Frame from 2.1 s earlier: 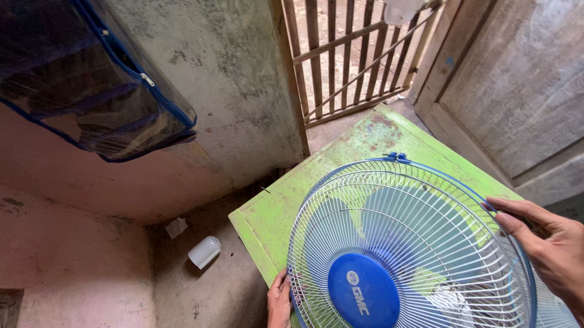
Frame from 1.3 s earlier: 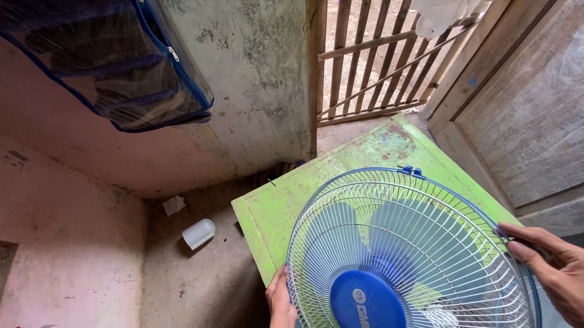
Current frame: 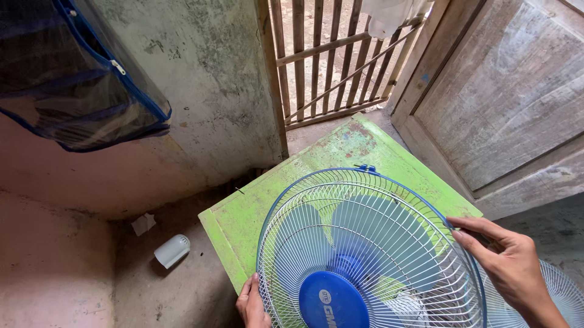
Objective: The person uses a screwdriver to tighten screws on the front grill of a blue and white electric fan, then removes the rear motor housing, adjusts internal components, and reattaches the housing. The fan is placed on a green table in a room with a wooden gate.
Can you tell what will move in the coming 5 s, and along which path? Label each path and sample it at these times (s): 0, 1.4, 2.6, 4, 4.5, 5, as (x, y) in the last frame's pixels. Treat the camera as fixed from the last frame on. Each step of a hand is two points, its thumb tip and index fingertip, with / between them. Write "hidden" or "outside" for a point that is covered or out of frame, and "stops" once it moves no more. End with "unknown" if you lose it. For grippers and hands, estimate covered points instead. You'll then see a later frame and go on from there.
blue and white GMC electric fan: (363, 273) (359, 265) (356, 241) (366, 237) (363, 238) (364, 228)
left hand: (254, 275)/(261, 273) (259, 268)/(261, 262) (269, 273)/(270, 263) (297, 310)/(294, 296) (306, 324)/(297, 307) outside/(316, 312)
right hand: (459, 235)/(452, 219) outside outside/(469, 322) outside/(481, 308) outside outside/(424, 325)

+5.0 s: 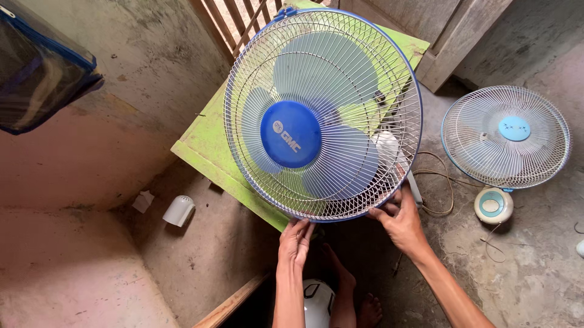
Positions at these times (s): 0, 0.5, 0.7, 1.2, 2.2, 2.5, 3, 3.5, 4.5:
blue and white GMC electric fan: (319, 120) (316, 122) (319, 130) (321, 138) (324, 163) (326, 164) (326, 162) (314, 123) (314, 108)
black and yellow screwdriver: hidden hidden hidden hidden hidden hidden hidden (350, 44) (361, 99)
left hand: (305, 222)/(302, 212) (291, 219)/(293, 212) (282, 219)/(280, 211) (280, 225)/(279, 215) (232, 194)/(238, 188) (235, 194)/(237, 185) (213, 142)/(230, 145) (288, 61)/(260, 54) (292, 38)/(265, 43)
right hand: (373, 209)/(387, 179) (394, 196)/(398, 178) (411, 186)/(413, 161) (414, 161)/(415, 143) (403, 114)/(402, 99) (403, 105)/(398, 97) (394, 97)/(382, 81) (349, 64)/(331, 56) (362, 108)/(378, 104)

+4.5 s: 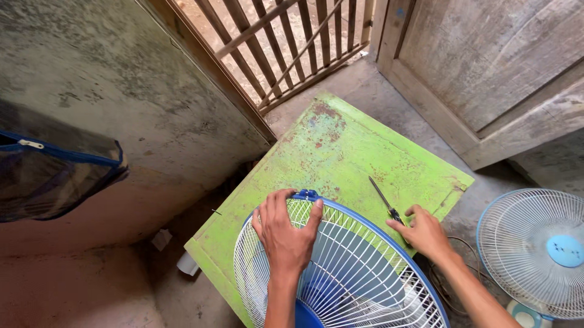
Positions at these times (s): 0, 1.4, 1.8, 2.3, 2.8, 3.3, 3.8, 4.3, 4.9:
blue and white GMC electric fan: (333, 287) (317, 297) (316, 295) (327, 299) (326, 302) (331, 302) (328, 300) (333, 301) (332, 304)
black and yellow screwdriver: (391, 210) (380, 216) (377, 211) (387, 213) (390, 211) (391, 201) (392, 202) (406, 209) (403, 214)
left hand: (320, 202)/(293, 191) (309, 215)/(293, 199) (297, 204)/(299, 195) (304, 208)/(309, 202) (305, 210)/(310, 207) (306, 207)/(310, 204) (306, 205)/(309, 203) (309, 210)/(313, 207) (310, 210)/(314, 206)
right hand: (391, 223)/(409, 217) (388, 226)/(383, 209) (383, 224)/(391, 201) (394, 211)/(400, 221) (403, 226)/(406, 209) (403, 185)/(417, 200) (394, 199)/(400, 203) (410, 223)/(426, 212) (403, 204)/(421, 227)

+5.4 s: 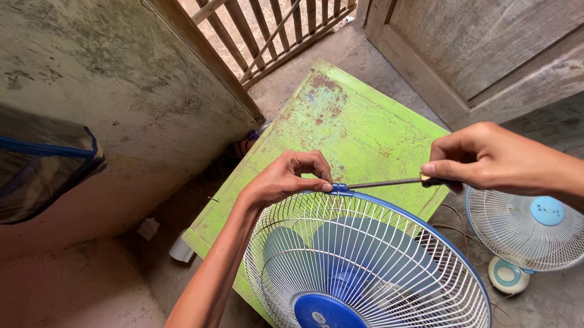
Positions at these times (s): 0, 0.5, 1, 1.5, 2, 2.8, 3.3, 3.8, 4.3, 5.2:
blue and white GMC electric fan: (359, 284) (360, 282) (359, 276) (359, 278) (356, 275) (352, 271) (356, 272) (356, 276) stops
black and yellow screwdriver: (423, 179) (424, 178) (413, 180) (411, 180) (406, 172) (402, 168) (409, 166) (408, 162) (407, 170) (411, 170)
left hand: (329, 189)/(328, 186) (326, 185)/(325, 181) (321, 179)/(320, 175) (347, 187)/(320, 182) (341, 183)/(326, 180) (335, 179)/(320, 176) (339, 176)/(324, 175) (340, 178)/(324, 177) (340, 188)/(324, 185) (341, 187)/(325, 183)
right hand: (423, 171)/(437, 178) (434, 191)/(434, 172) (416, 201)/(434, 178) (418, 170)/(422, 181) (422, 189)/(411, 168) (429, 178)/(426, 162) (426, 180)/(428, 158) (442, 153)/(447, 138) (466, 145)/(452, 145) (503, 158)/(479, 146)

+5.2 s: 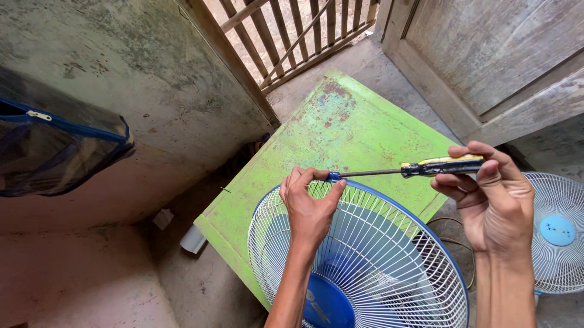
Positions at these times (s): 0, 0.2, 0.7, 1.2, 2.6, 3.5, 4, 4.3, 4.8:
black and yellow screwdriver: (409, 169) (409, 164) (404, 173) (403, 179) (407, 163) (421, 166) (427, 175) (447, 157) (395, 187)
left hand: (344, 182)/(329, 178) (344, 183)/(329, 179) (341, 183)/(325, 178) (341, 179)/(326, 176) (344, 177)/(328, 175) (327, 176)/(327, 162) (331, 173)/(330, 162) (331, 168)/(330, 159) (333, 173)/(336, 170)
right hand: (492, 160)/(472, 149) (491, 153)/(475, 148) (455, 147)/(447, 171) (455, 162)/(425, 178) (453, 134)/(435, 155) (475, 154)/(460, 139) (471, 169)/(459, 166) (481, 160)/(470, 161) (403, 194)/(408, 186)

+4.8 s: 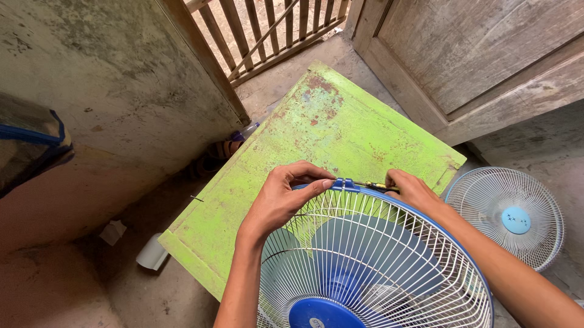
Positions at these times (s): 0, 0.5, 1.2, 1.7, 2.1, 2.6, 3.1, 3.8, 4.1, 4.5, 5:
blue and white GMC electric fan: (360, 284) (367, 288) (354, 266) (353, 264) (361, 266) (364, 276) (360, 292) (365, 304) (363, 304) (357, 305) (357, 304)
black and yellow screwdriver: (379, 187) hidden hidden (375, 187) (377, 191) (427, 150) (467, 164) (437, 176) (431, 180) (427, 189) (428, 188)
left hand: (330, 184)/(331, 179) (338, 191)/(338, 183) (341, 183)/(338, 185) (338, 184)/(335, 186) (335, 189)/(334, 180) (362, 189)/(316, 184) (384, 199)/(294, 185) (373, 194)/(315, 190) (372, 198)/(319, 185) (348, 190)/(323, 186) (347, 191)/(327, 189)
right hand: (387, 194)/(392, 186) (371, 191)/(351, 179) (362, 183)/(358, 181) (375, 165)/(365, 169) (399, 195)/(402, 182) (462, 168)/(449, 170) (538, 184)/(516, 172) (497, 165)/(483, 154) (483, 170)/(471, 162) (485, 185)/(477, 176) (485, 183)/(479, 176)

